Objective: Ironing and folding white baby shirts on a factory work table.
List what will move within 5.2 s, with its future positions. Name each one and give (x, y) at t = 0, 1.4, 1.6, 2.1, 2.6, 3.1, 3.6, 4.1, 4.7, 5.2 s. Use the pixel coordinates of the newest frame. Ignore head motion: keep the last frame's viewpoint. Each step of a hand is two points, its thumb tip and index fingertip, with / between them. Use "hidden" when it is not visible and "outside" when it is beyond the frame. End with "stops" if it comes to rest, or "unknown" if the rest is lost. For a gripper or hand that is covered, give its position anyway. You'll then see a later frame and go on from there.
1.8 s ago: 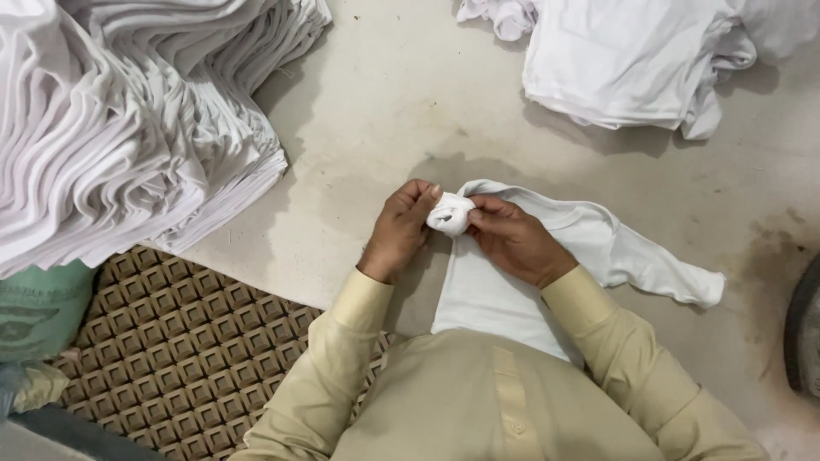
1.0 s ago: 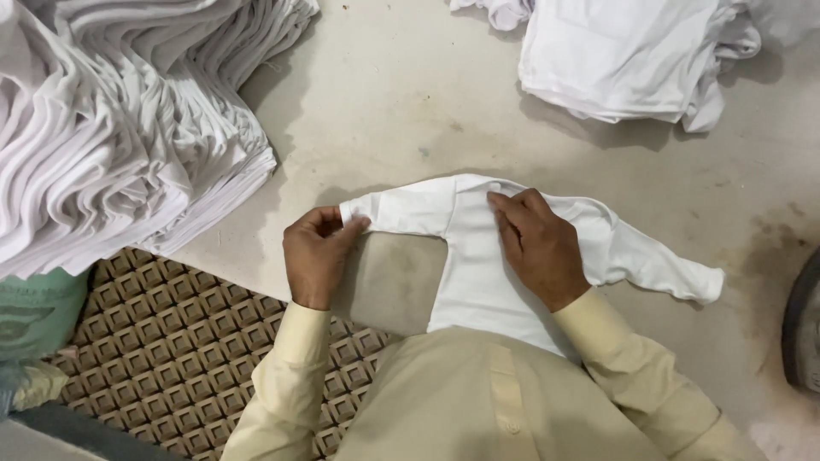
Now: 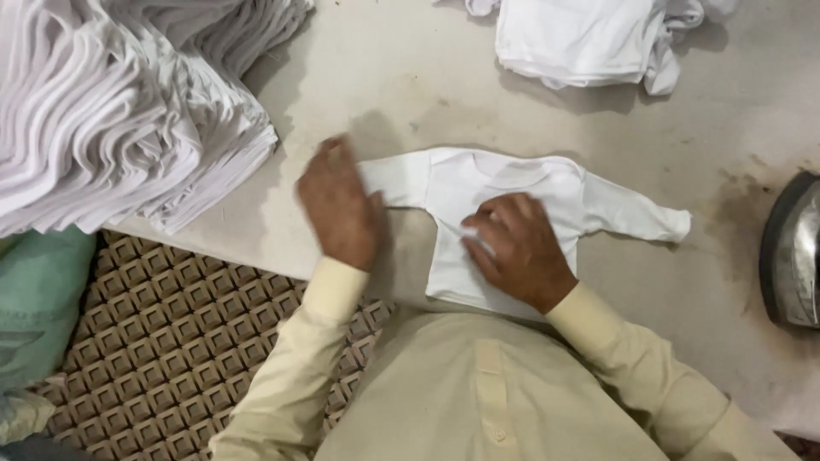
white baby shirt: (502, 211) (529, 223) (530, 219) (528, 222) (531, 213) (520, 218) (518, 214) (526, 215) (490, 221) (495, 239)
black and silver steam iron: (794, 254) (794, 254) (794, 254) (794, 254) (794, 254) (794, 254) outside (641, 229) (571, 183) (512, 194)
left hand: (383, 198)/(353, 146) (542, 157)/(548, 147) (541, 159)/(541, 152) (599, 207)/(582, 160) (606, 215)/(587, 157) (605, 214)/(588, 158) (599, 217)/(590, 154) (580, 222)/(570, 180) (564, 307)/(561, 301) (352, 193)/(343, 187)
right hand: (466, 246)/(463, 229) (687, 202)/(705, 191) (682, 207)/(700, 173) (692, 209)/(691, 182) (624, 207)/(642, 172) (631, 209)/(674, 171) outside (667, 224)/(669, 189) (559, 130)/(580, 125) (495, 172)/(495, 149)

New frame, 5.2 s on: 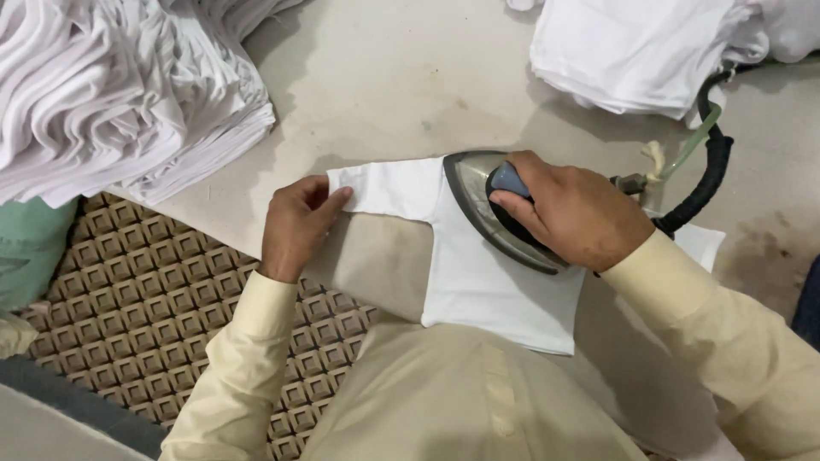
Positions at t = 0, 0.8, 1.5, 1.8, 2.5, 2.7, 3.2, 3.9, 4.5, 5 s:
white baby shirt: (493, 275) (465, 287) (449, 310) (468, 303) (491, 275) (501, 271) (514, 263) (509, 251) outside outside
black and silver steam iron: (519, 211) (365, 195) (494, 227) (479, 196) (609, 233) (624, 234) (763, 392) outside stops
left hand: (349, 188)/(340, 178) (268, 179)/(263, 166) (323, 188)/(289, 176) (323, 189)/(293, 174) (327, 188)/(297, 168) (326, 189)/(297, 173) (322, 182)/(296, 170) (303, 149)/(301, 150) outside (96, 78)/(69, 39)
right hand: (506, 200)/(510, 172) (308, 194)/(322, 165) (462, 183)/(498, 175) (433, 160)/(467, 159) (628, 192)/(663, 198) (655, 197)/(687, 210) outside (623, 218)/(632, 185) outside (382, 192)/(371, 160)

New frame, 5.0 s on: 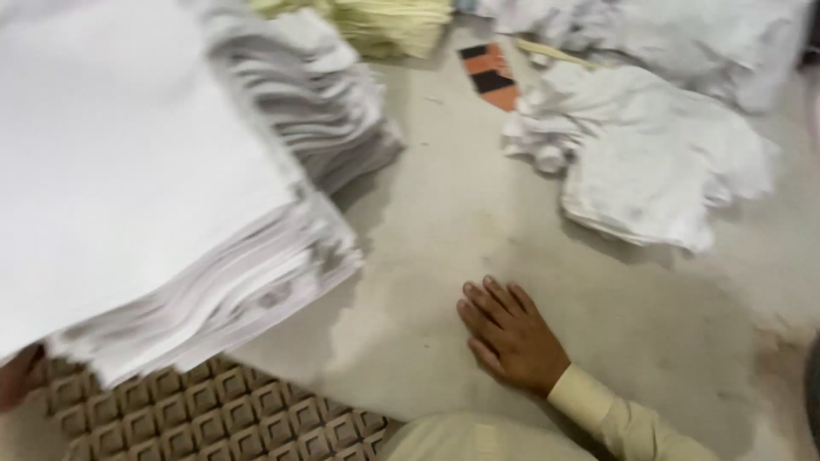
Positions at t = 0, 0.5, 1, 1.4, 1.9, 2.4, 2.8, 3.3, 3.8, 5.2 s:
white baby shirt: (647, 160) (636, 156) (672, 235) (529, 379) (486, 434) (555, 397) outside (612, 308) (560, 364) (568, 368)
left hand: (219, 243)/(201, 213) (309, 359)/(306, 369) (468, 432)/(458, 403) (478, 432)/(489, 410) outside outside (510, 452)/(530, 453) (563, 403)/(575, 381) (530, 263)/(543, 247) (450, 318)/(423, 285)
right hand: (470, 329)/(460, 301) (595, 224)/(591, 219) (637, 297)/(615, 284) outside outside outside outside (735, 444)/(712, 410) (698, 312)/(695, 269) (570, 323)/(562, 295)

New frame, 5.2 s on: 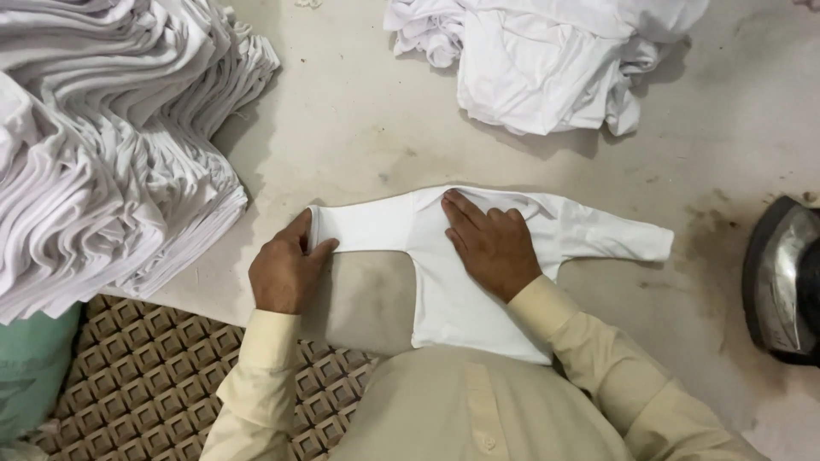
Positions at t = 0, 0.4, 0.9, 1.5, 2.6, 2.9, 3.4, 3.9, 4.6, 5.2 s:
white baby shirt: (477, 275) (493, 275) (485, 273) (494, 273) (483, 268) (482, 266) (482, 266) (483, 271) (472, 282) (476, 289)
black and silver steam iron: (784, 282) (784, 282) (784, 282) (784, 282) (784, 282) (784, 282) outside (586, 248) (483, 219) (354, 240)
left hand: (333, 243)/(308, 215) (467, 238)/(447, 191) (462, 341)/(464, 312) (517, 213)/(531, 193) (573, 248)/(559, 202) (573, 253)/(558, 200) (570, 255)/(558, 197) (466, 229)/(453, 192) (322, 238)/(320, 234) (276, 247)/(271, 233)
right hand: (452, 230)/(446, 203) (417, 344)/(421, 328) (550, 346)/(550, 329) (648, 235)/(663, 217) (638, 251)/(655, 221) (591, 244)/(626, 210) outside (574, 233)/(577, 204) (456, 220)/(447, 186) (302, 242)/(305, 210)

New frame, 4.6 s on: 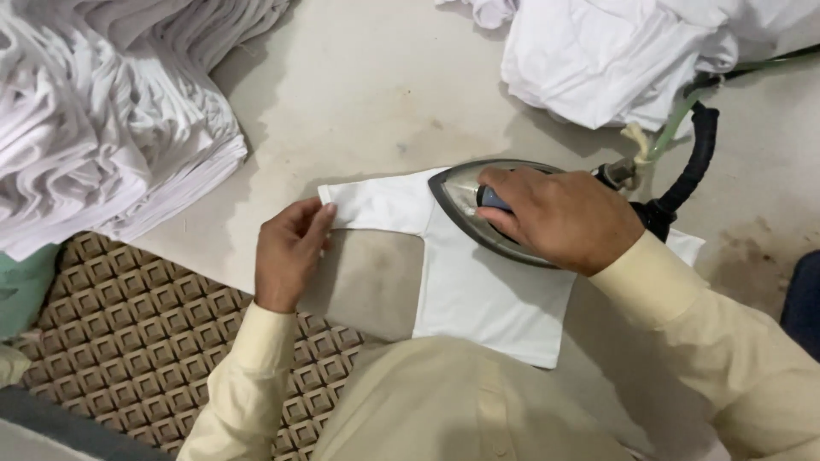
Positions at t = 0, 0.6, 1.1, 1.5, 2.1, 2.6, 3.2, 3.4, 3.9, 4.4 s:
white baby shirt: (487, 279) (490, 288) (490, 288) (490, 288) (490, 288) (490, 288) (285, 293) outside outside outside
black and silver steam iron: (512, 214) (358, 223) (431, 306) (441, 327) (661, 434) outside hidden hidden hidden outside
left hand: (329, 204)/(326, 197) (276, 207)/(272, 190) (286, 206)/(278, 200) (289, 205)/(280, 199) (292, 205)/(285, 196) (299, 194)/(286, 190) outside outside outside unknown
right hand: (485, 213)/(481, 171) (309, 212)/(315, 174) (433, 260)/(452, 225) (419, 295)/(424, 267) (691, 363)/(663, 355) outside (539, 217)/(539, 204) outside (244, 107)/(222, 60) (486, 181)/(489, 172)

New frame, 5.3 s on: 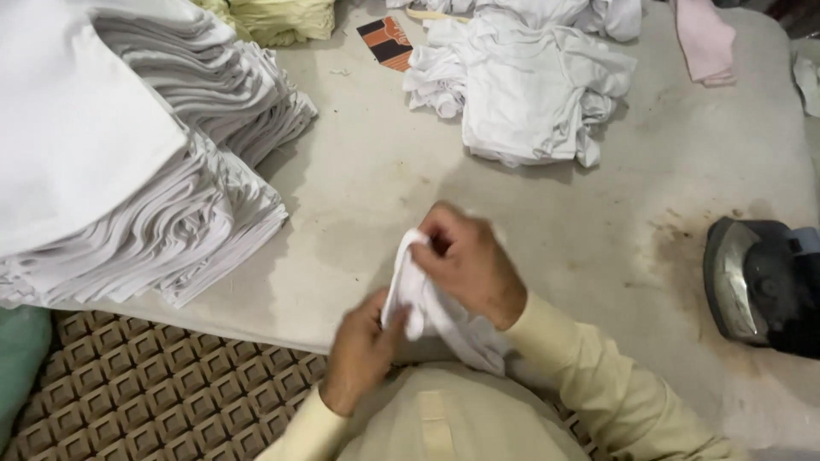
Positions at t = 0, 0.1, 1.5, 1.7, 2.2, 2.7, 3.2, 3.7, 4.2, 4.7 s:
white baby shirt: (436, 307) (432, 272) (434, 301) (445, 298) (520, 216) (509, 282) (504, 275) (488, 272) (495, 267) (495, 277)
left hand: (408, 311)/(412, 292) (371, 280)/(385, 268) (232, 348)/(228, 340) (330, 333)/(347, 332) (390, 242)/(417, 227) (436, 350)/(442, 331) (363, 213)/(353, 232) (361, 236)/(352, 241) (354, 248)/(330, 234) (376, 256)/(355, 218)
right hand: (422, 249)/(430, 248) (506, 231)/(518, 221) (539, 299)/(551, 275) (585, 347)/(597, 377) (666, 284)/(648, 254) (568, 348)/(559, 333) (643, 251)/(650, 235) (456, 231)/(453, 216) (458, 251)/(455, 236) (476, 278)/(472, 262)

